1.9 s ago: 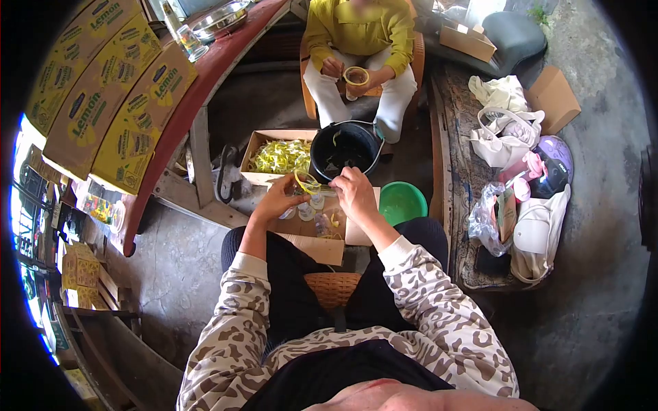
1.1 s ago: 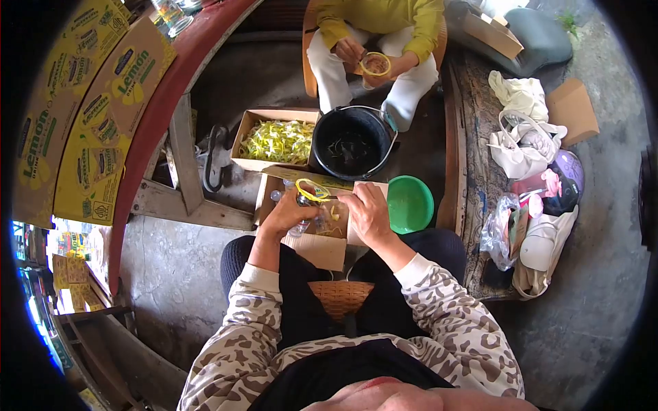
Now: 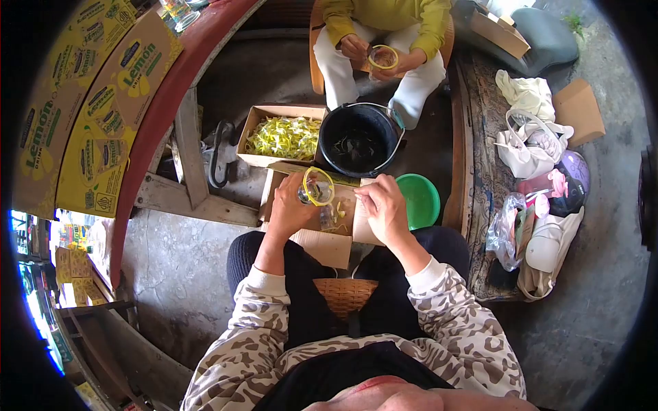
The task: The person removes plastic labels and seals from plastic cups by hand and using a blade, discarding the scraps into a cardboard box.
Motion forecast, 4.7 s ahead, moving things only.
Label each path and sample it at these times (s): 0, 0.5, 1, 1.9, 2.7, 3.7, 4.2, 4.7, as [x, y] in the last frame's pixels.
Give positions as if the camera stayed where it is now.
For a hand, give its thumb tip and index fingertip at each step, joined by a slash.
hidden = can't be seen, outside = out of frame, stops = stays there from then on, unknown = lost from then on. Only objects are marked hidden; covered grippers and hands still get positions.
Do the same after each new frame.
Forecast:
clear printed plastic cup with yellow rim: [315, 189] [315, 191] [317, 188] [324, 183] [323, 185] [332, 194] [333, 196] [336, 203]
left hand: [319, 199]/[310, 177] [320, 203]/[311, 182] [327, 203]/[317, 180] [334, 194]/[329, 178] [336, 197]/[334, 191] [337, 199]/[333, 198] stops
right hand: [363, 197]/[361, 193] [357, 205]/[353, 199] [360, 193]/[361, 189] [357, 195]/[360, 191] [362, 192]/[361, 187] [358, 199]/[355, 192] [355, 198]/[353, 193] [348, 192]/[349, 189]

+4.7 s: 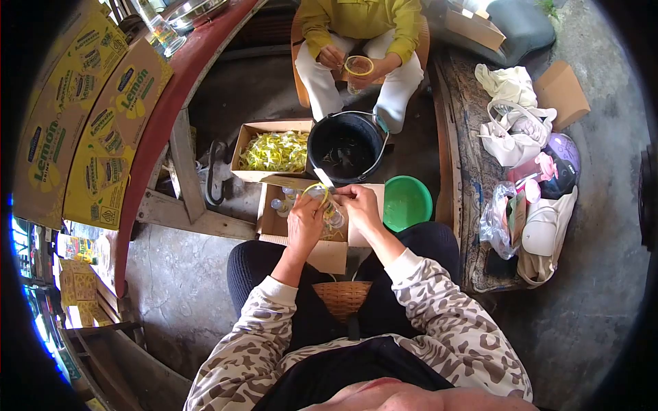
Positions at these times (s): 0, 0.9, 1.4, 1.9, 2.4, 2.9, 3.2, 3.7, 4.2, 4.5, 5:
clear printed plastic cup with yellow rim: [325, 207] [293, 186] [284, 185] [295, 186] [295, 188] [290, 188] [296, 191] stops
small knife: [327, 182] [329, 189] [320, 193] [321, 194] [330, 190] [320, 192] [322, 195] [328, 189] [324, 195] stops
left hand: [325, 205]/[323, 201] [281, 186]/[294, 182] [279, 187]/[289, 188] [289, 188]/[300, 188] [297, 189]/[302, 187] [289, 192]/[296, 192] [294, 196]/[303, 194] [295, 192]/[306, 192] [295, 191]/[302, 190] [291, 190]/[297, 186] [296, 191]/[303, 188]
right hand: [335, 196]/[336, 193] [347, 200]/[343, 195] [340, 204]/[336, 200] [338, 207]/[333, 199] [345, 198]/[344, 195] [338, 206]/[337, 203] [336, 209]/[332, 202] [345, 202]/[341, 198] [342, 204]/[338, 202] [343, 200]/[342, 198] [341, 206]/[338, 203]

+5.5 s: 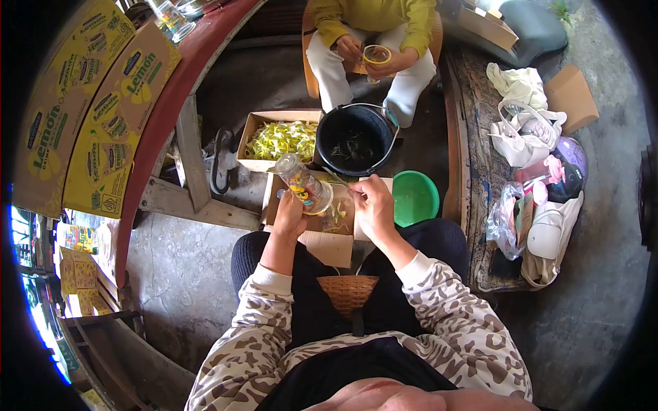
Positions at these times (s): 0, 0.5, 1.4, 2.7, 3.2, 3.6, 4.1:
clear printed plastic cup with yellow rim: [304, 184] [317, 187] [321, 197] [335, 187] [330, 202] [299, 172] [319, 157]
small knife: [340, 181] [342, 185] [345, 172] [349, 166] [341, 174] [336, 185] [347, 182]
left hand: [302, 181]/[309, 183] [313, 184]/[324, 185] [310, 181]/[319, 178] [316, 181]/[323, 181] [313, 179]/[324, 182] [289, 182]/[298, 175] [306, 179]/[314, 180]
right hand: [354, 193]/[354, 190] [352, 196]/[348, 192] [354, 185]/[357, 180] [355, 183]/[356, 177] [351, 192]/[352, 184] [349, 193]/[347, 188] [359, 185]/[357, 180]

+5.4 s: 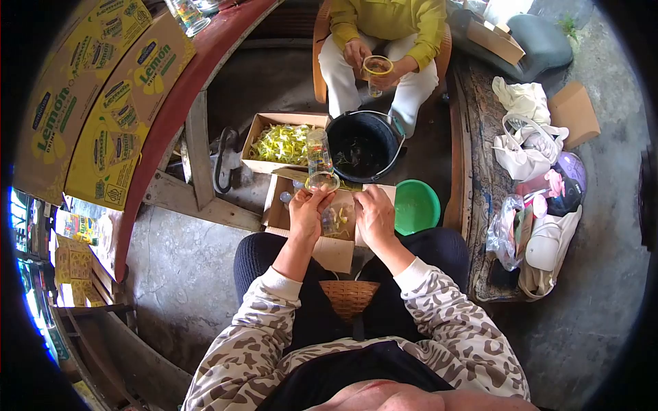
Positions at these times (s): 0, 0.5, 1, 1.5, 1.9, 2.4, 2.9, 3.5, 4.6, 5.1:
clear printed plastic cup with yellow rim: [321, 162] [336, 172] [320, 162] [321, 165] [322, 166] [303, 171] [296, 171] [308, 180] stops
small knife: [351, 189] [352, 190] [350, 194] [349, 195] [349, 193] [340, 186] [330, 195] [330, 193] [333, 192] [345, 194]
left hand: [323, 187]/[320, 187] [332, 192]/[330, 193] [311, 183]/[317, 184] [311, 184]/[316, 184] [314, 186]/[319, 187] [294, 184]/[302, 182] [286, 184]/[296, 185] [301, 194]/[309, 194] [297, 193]/[309, 190] [297, 190]/[310, 185]
right hand: [360, 207]/[357, 199] [357, 196]/[357, 196] [356, 204]/[356, 202] [354, 205]/[354, 202] [355, 204]/[355, 200] [352, 202]/[352, 197] [345, 214]/[343, 208] [342, 211]/[341, 206] [344, 211]/[344, 206] [352, 206]/[352, 201]

